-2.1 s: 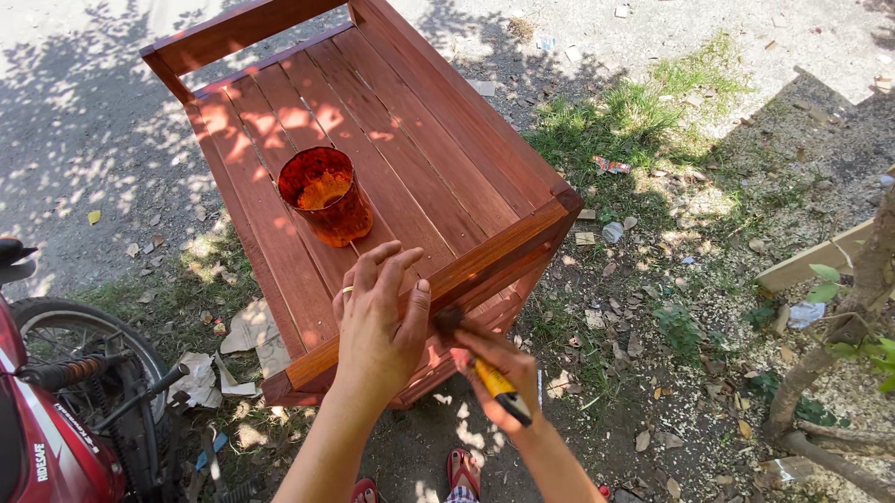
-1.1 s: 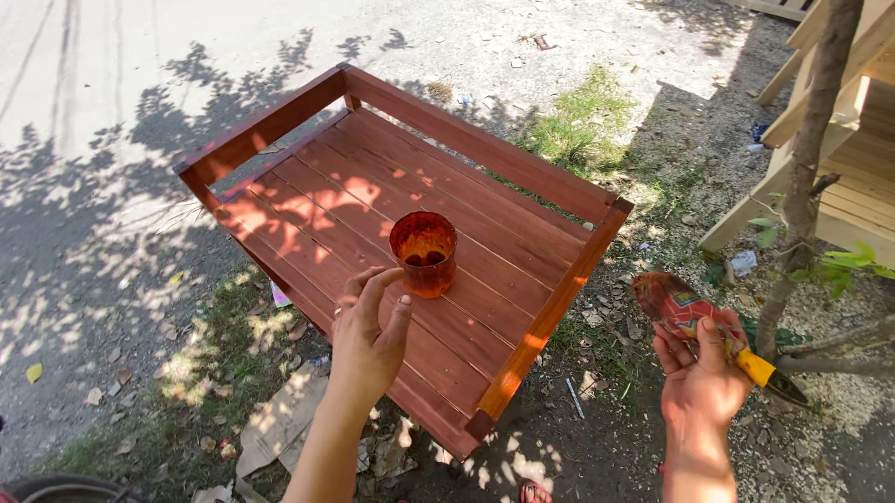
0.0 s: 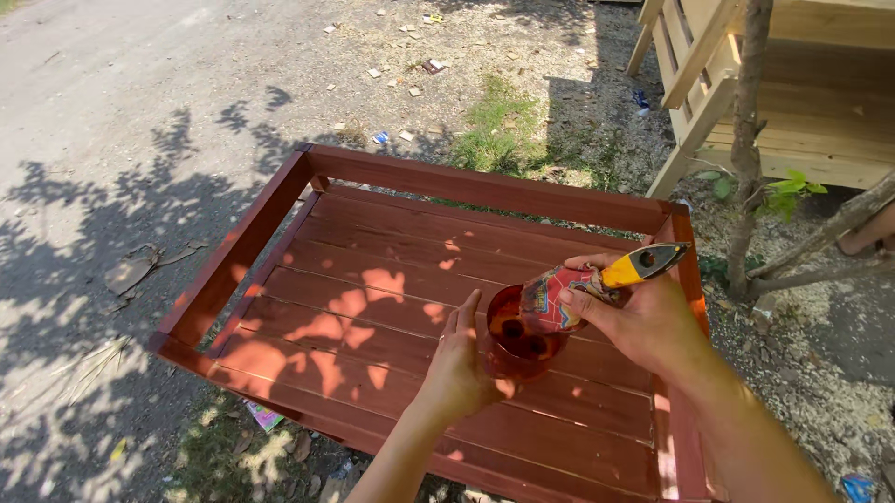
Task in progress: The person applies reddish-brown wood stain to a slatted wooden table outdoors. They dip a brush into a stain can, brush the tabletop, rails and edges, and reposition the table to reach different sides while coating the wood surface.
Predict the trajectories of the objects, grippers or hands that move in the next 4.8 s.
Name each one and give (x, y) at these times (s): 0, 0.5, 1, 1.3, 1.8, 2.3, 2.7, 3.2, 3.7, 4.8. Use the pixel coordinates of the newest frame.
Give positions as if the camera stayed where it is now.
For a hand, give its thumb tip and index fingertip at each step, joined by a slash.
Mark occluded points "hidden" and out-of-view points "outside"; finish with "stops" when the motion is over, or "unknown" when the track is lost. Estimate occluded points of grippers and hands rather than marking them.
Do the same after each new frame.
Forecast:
paintbrush with yellow and black handle: (598, 282) (617, 336) (610, 380) (593, 368) (551, 341) (637, 403) (715, 473) outside (699, 387) (676, 302)
red-stained plastic cup of wood stain: (524, 333) (544, 340) (553, 365) (552, 348) (529, 318) (574, 371) (594, 385) (555, 336) (513, 303) (480, 279)
left hand: (515, 379)/(481, 293) (550, 400)/(533, 310) (546, 375)/(537, 318) (540, 346)/(541, 308) (522, 306)/(522, 278) (547, 401)/(555, 320) (571, 432)/(576, 341) (545, 385)/(530, 301) (514, 343)/(491, 271) (564, 411)/(576, 341)
right hand: (565, 297)/(567, 268) (586, 340)/(601, 310) (575, 384)/(597, 347) (554, 369)/(591, 335) (519, 342)/(550, 321) (597, 385)/(627, 372) (716, 457)/(720, 455) outside/(685, 464) (707, 403)/(685, 374) (674, 309)/(667, 295)

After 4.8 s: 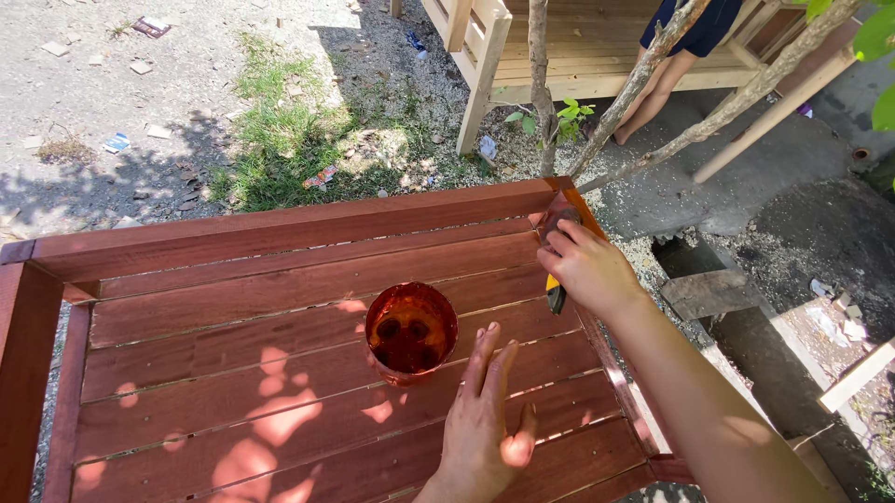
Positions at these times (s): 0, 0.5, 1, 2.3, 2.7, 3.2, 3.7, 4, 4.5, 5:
paintbrush with yellow and black handle: (558, 260) (547, 246) (551, 243) (548, 269) (541, 279) (551, 318) (564, 307) (573, 321) (546, 281) (602, 454)
left hand: (524, 414)/(511, 344) (520, 415)/(506, 347) (523, 407)/(508, 341) (512, 378)/(502, 336) (516, 383)/(503, 334) (519, 385)/(505, 334) (518, 385)/(506, 333) (519, 388)/(507, 337) (515, 384)/(503, 338) (525, 413)/(529, 368)
right hand: (559, 267)/(548, 255) (551, 253)/(549, 250) (550, 252)/(541, 251) (547, 278)/(542, 274) (537, 283)/(537, 284) (547, 321)/(547, 319) (563, 306)/(553, 295) (572, 324)/(561, 308) (543, 284)/(540, 282) (603, 460)/(591, 428)

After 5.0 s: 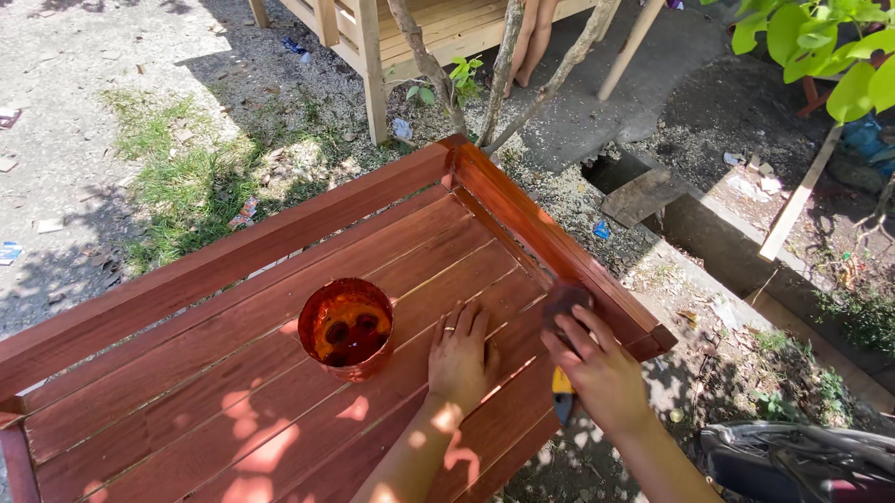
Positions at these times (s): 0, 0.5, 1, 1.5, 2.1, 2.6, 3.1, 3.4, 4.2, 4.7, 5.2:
paintbrush with yellow and black handle: (565, 355) (594, 380) (489, 258) (495, 289) (531, 329) (532, 327) (647, 437) (592, 315) (643, 358) (544, 264) (642, 398)
left hand: (492, 348)/(484, 308) (492, 353)/(479, 310) (493, 355)/(470, 304) (475, 348)/(453, 300) (484, 348)/(466, 305) (481, 346)/(466, 303) (484, 341)/(469, 302) (490, 339)/(475, 304) (482, 349)/(474, 313) stops
right hand: (567, 360)/(549, 337) (586, 377)/(575, 345) (489, 259)/(472, 233) (496, 284)/(470, 261) (529, 325)/(506, 299) (535, 323)/(507, 299) (644, 435)/(613, 395) (584, 329)/(581, 316) (677, 361)/(612, 347) (570, 275)/(548, 264) (672, 410)/(619, 384)

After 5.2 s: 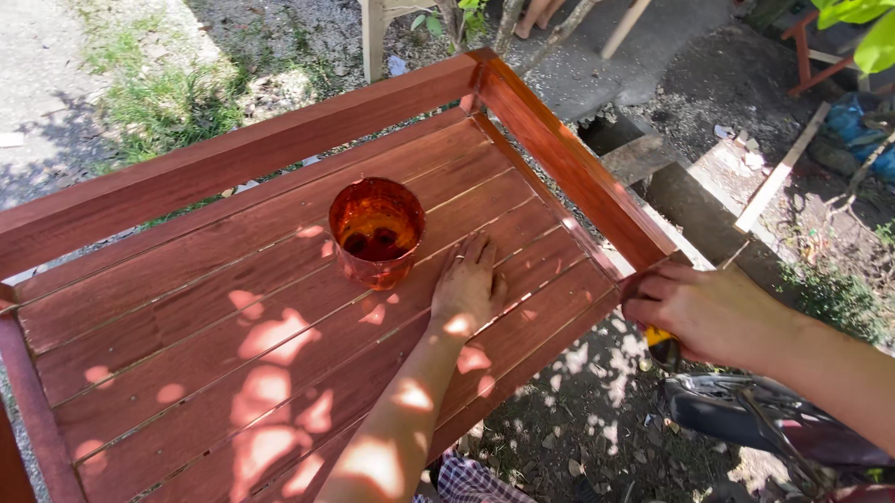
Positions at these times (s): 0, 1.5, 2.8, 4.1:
paintbrush with yellow and black handle: (653, 319) (455, 97) (486, 139) (596, 293)
left hand: (498, 275)/(490, 243) (483, 237)/(472, 205) (481, 240)/(468, 205) (503, 287)/(494, 247)
right hand: (681, 329)/(632, 307) (474, 104)/(471, 98) (481, 142)/(477, 134) (601, 293)/(587, 271)

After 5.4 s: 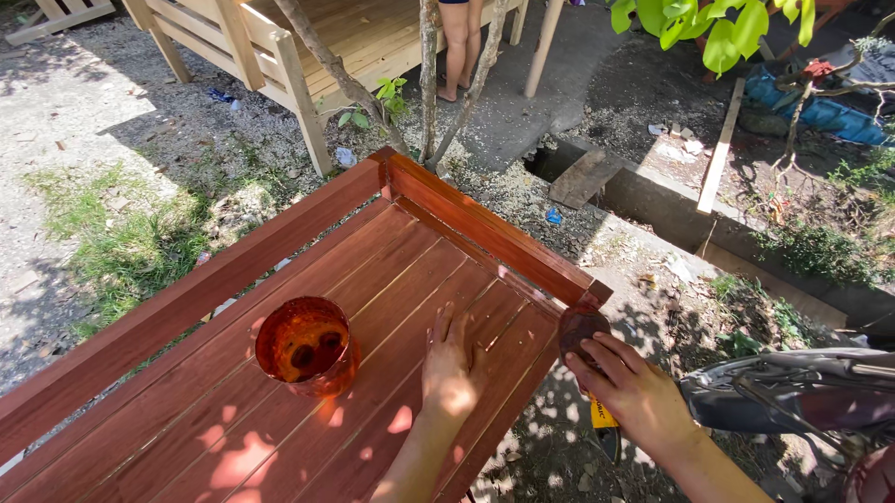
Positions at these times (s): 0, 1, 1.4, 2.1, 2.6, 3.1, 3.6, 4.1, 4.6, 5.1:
paintbrush with yellow and black handle: (594, 380) (597, 374) (593, 377) (591, 386) (592, 397) (610, 392) (565, 394) (574, 389) (582, 396) (567, 384)
left hand: (476, 348)/(464, 313) (496, 363)/(486, 326) (504, 359)/(494, 327) (508, 355)/(496, 324) (513, 349)/(502, 318) (526, 345)/(514, 317) (514, 354)/(503, 323) (493, 353)/(484, 322) stops
right hand: (597, 385)/(572, 354) (578, 345)/(591, 327) (576, 354)/(586, 334) (589, 382)/(565, 343) (588, 389)/(569, 356) (593, 387)/(578, 349) (564, 387)/(546, 352) (579, 395)/(557, 346) (593, 411)/(563, 354) (582, 397)/(546, 346)

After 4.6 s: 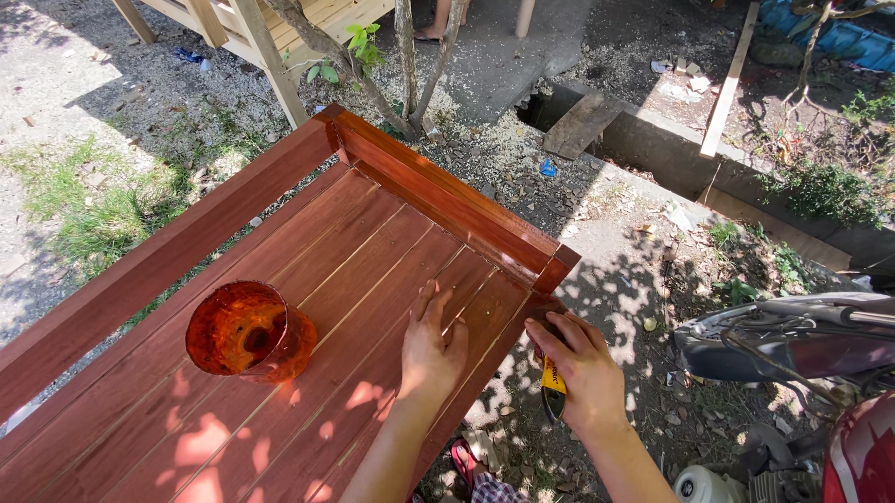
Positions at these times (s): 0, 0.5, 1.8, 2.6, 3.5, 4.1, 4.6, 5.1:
paintbrush with yellow and black handle: (551, 361) (536, 350) (628, 319) (606, 341) (622, 331) (581, 341) (588, 353) (675, 288)
left hand: (458, 324)/(447, 292) (460, 322)/(449, 290) (472, 340)/(463, 306) (492, 329)/(489, 297) (479, 328)/(478, 293) (480, 325)/(475, 287) stops
right hand: (563, 375)/(531, 319) (552, 361)/(514, 312) (626, 298)/(640, 280) (592, 320)/(614, 305) (599, 311)/(619, 287) (568, 321)/(588, 304) (577, 335)/(591, 322) (630, 269)/(653, 237)

